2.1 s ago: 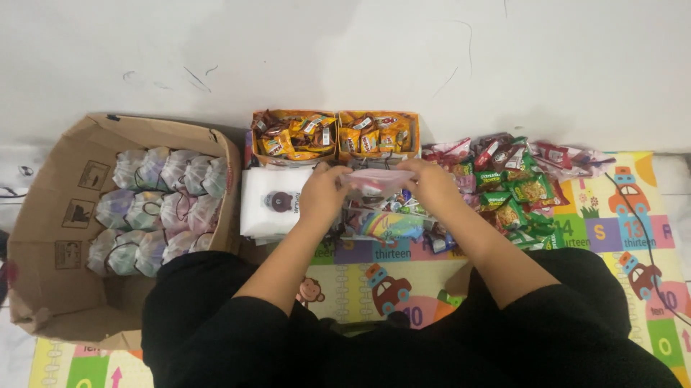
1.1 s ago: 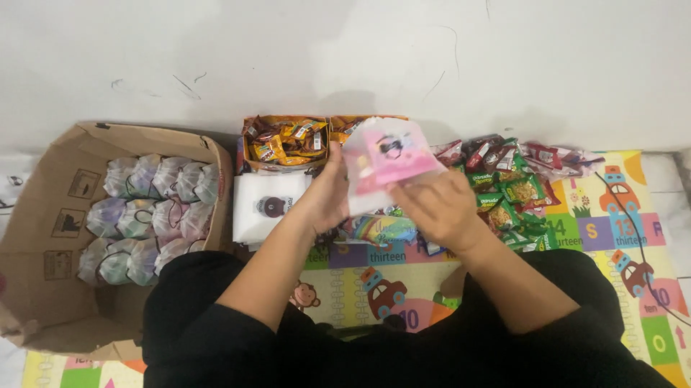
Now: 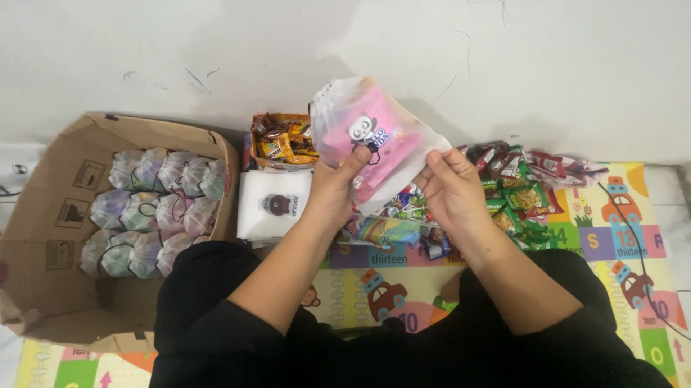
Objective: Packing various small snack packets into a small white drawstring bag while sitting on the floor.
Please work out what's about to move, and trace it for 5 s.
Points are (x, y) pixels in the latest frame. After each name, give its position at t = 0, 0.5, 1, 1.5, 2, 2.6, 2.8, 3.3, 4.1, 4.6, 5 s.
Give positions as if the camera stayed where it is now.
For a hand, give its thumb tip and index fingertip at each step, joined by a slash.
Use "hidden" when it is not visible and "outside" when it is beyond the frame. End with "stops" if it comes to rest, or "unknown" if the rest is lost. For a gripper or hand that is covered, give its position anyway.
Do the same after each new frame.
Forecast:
white drawstring bag filled with pink snack packet: (373, 140) (357, 142) (353, 149) (358, 144) (329, 135) (8, 288) (34, 327) (104, 289) (118, 289) (120, 279) (120, 279)
left hand: (377, 143)/(357, 124) (364, 142)/(338, 119) (355, 148)/(339, 129) (380, 176)/(343, 134) (329, 133)/(308, 116) outside (39, 333)/(20, 356) (102, 288)/(87, 306) (132, 272)/(128, 289) (111, 238)/(116, 242) (236, 110)/(229, 77)
right hand: (431, 155)/(426, 151) (435, 146)/(422, 146) (393, 162)/(390, 153) (411, 154)/(409, 147) (404, 158)/(405, 156) (374, 250)/(368, 228) (388, 254)/(379, 231) (403, 266)/(393, 252) (405, 270)/(401, 258) (436, 263)/(433, 263) (455, 260)/(463, 259)

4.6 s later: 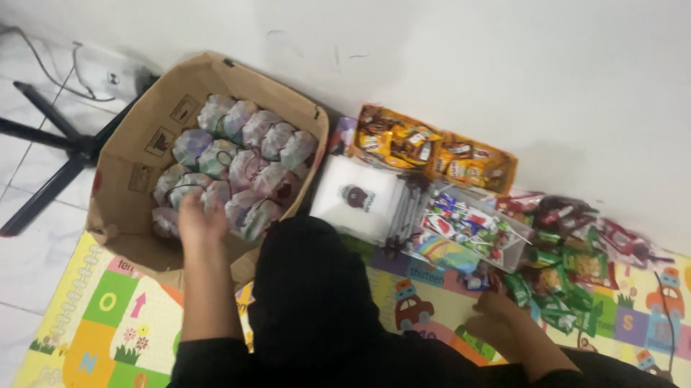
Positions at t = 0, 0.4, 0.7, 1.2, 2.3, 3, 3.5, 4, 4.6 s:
green Garuda peanut packet: hidden hidden hidden (569, 257) (594, 241) (566, 260) (509, 209) (470, 197) (488, 197)
left hand: (199, 185)/(200, 189) (441, 136)/(433, 96) (488, 212)/(479, 195) (491, 217)/(484, 204) (552, 263)/(545, 216) (540, 271)/(547, 239) (460, 216)/(463, 167) (451, 217)/(452, 185) (468, 201)/(457, 181)
right hand: (480, 294)/(475, 293) (492, 294)/(498, 295) (494, 281)/(497, 278) (538, 260)/(546, 256) (609, 236)/(608, 242) (561, 254)/(562, 243) (502, 209)/(505, 196) (465, 197)/(476, 181) (585, 214)/(601, 210)

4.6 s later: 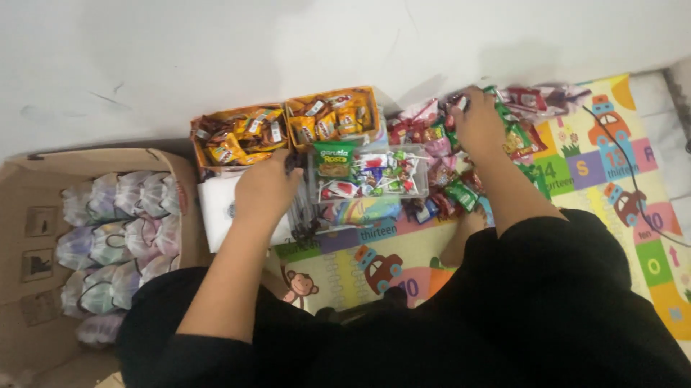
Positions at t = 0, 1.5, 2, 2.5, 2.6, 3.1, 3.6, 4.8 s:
brown panda snack packet: hidden (458, 152) (408, 92) (331, 177) (333, 178) stops
small yellow wafer packet: hidden hidden hidden hidden hidden (359, 113) (355, 92) (381, 137)
left hand: (299, 173)/(286, 158) (308, 187)/(302, 164) (289, 204)/(283, 179) (293, 203)/(286, 188) (293, 204)/(286, 189) (303, 208)/(294, 187) (306, 175)/(294, 153) (361, 140)/(351, 142)
right hand: (452, 113)/(466, 101) (444, 160)/(452, 155) (406, 110)/(423, 78) (343, 169)/(338, 159) (343, 170)/(342, 168) (356, 144)/(355, 138) (372, 104)/(367, 108) (380, 149)/(394, 122)

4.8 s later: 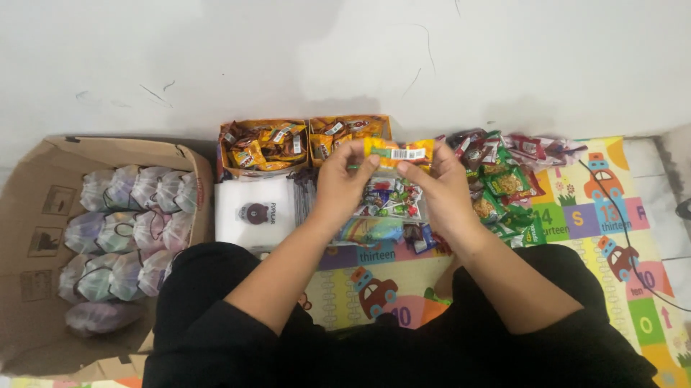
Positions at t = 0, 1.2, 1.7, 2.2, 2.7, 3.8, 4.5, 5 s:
green Garuda peanut packet: (347, 170) (347, 170) (347, 170) (347, 170) hidden hidden (367, 139) (362, 138)
small yellow wafer packet: (398, 153) (380, 168) (341, 207) stops
white drawstring bag with brown bear print: (257, 213) (257, 213) (257, 213) (254, 216) (320, 185) (324, 167) (336, 153) (346, 131)
left hand: (377, 158)/(368, 158) (356, 189)/(345, 159) (295, 212)/(290, 212) (291, 211)/(289, 213) (343, 181)/(337, 177) (301, 170)/(312, 151) (328, 163)/(325, 133) (369, 183)/(382, 138)
right hand: (394, 166)/(408, 145) (380, 178)/(385, 157) (359, 213)/(356, 203) (352, 203)/(352, 202) (340, 167)/(339, 163) (357, 182)/(355, 163) (392, 146)/(386, 138) (384, 167)/(374, 160)

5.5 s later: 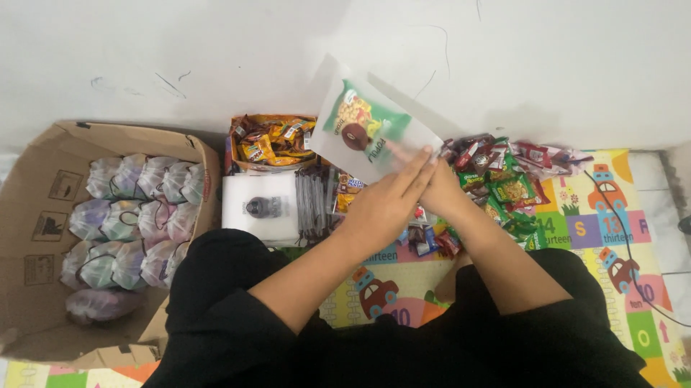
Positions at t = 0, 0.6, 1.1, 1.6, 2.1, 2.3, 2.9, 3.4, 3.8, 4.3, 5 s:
green Garuda peanut packet: (365, 121) (364, 130) (332, 110) (314, 90) (324, 91) (321, 87) (376, 102) (391, 121) (395, 125) (393, 118) (292, 82)
brown panda snack packet: (352, 188) (352, 188) (352, 188) (354, 178) (361, 181) (460, 106) (449, 123) (442, 138) (421, 149) (397, 156) (321, 121)
white drawstring bag with brown bear print: (370, 127) (386, 149) (363, 123) (351, 104) (360, 105) (358, 98) (410, 119) (427, 135) (423, 139) (420, 139) (333, 85)
left hand: (413, 193)/(434, 162) (354, 133)/(313, 95) (343, 157)/(321, 120) (332, 134)/(308, 104) (337, 134)/(314, 105) (337, 128)/(317, 100) (386, 139)/(368, 113) (408, 181)/(398, 130) (418, 178)/(402, 126) (412, 175)/(392, 127) (333, 96)/(308, 97)
right hand: (401, 179)/(396, 173) (418, 163)/(415, 160) (421, 139)/(419, 138) (362, 181)/(360, 169) (374, 177)/(374, 167) (451, 125)/(464, 104) (480, 119)/(465, 113) (462, 129)/(470, 117) (421, 165)/(437, 137) (422, 164)/(441, 138) (402, 156)/(405, 140)

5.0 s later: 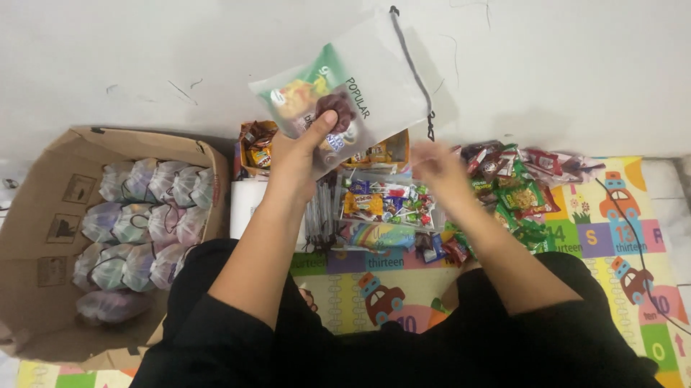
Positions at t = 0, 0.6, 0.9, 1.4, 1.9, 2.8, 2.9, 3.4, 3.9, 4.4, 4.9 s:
green Garuda peanut packet: (306, 92) (317, 93) (312, 89) (365, 103) (398, 121) (369, 110) (370, 110) (379, 124) (402, 121) (386, 146) (374, 151)
brown panda snack packet: (335, 131) (337, 137) (334, 135) (375, 151) (400, 163) (383, 151) (392, 151) (420, 152) (443, 144) (419, 166) (409, 175)
small yellow wafer packet: (363, 204) (363, 180) (444, 86) (489, 118) (408, 134) hidden hidden hidden (470, 115) (431, 139) (421, 142)
white drawstring bag with brown bear print: (345, 95) (358, 102) (358, 95) (400, 126) (430, 143) (408, 127) (412, 117) (427, 114) (453, 99) (426, 127) (416, 135)
left hand: (346, 106)/(320, 106) (346, 122)/(328, 112) (347, 114)/(330, 105) (381, 131)/(369, 121) (411, 161)/(392, 128) (390, 142)/(369, 120) (396, 143)/(372, 118) (410, 152)/(394, 136) (405, 160)/(381, 114) (412, 185)/(390, 143) (407, 175)/(389, 144)
right hand: (413, 164)/(415, 148) (364, 201)/(363, 195) (424, 141)/(456, 99) (484, 133)/(489, 108) (466, 168)/(465, 160) (451, 153)/(460, 154) (468, 133)/(481, 140) (407, 158)/(410, 144) (423, 153)/(440, 124) (406, 178)/(422, 148) (418, 160)/(424, 133)

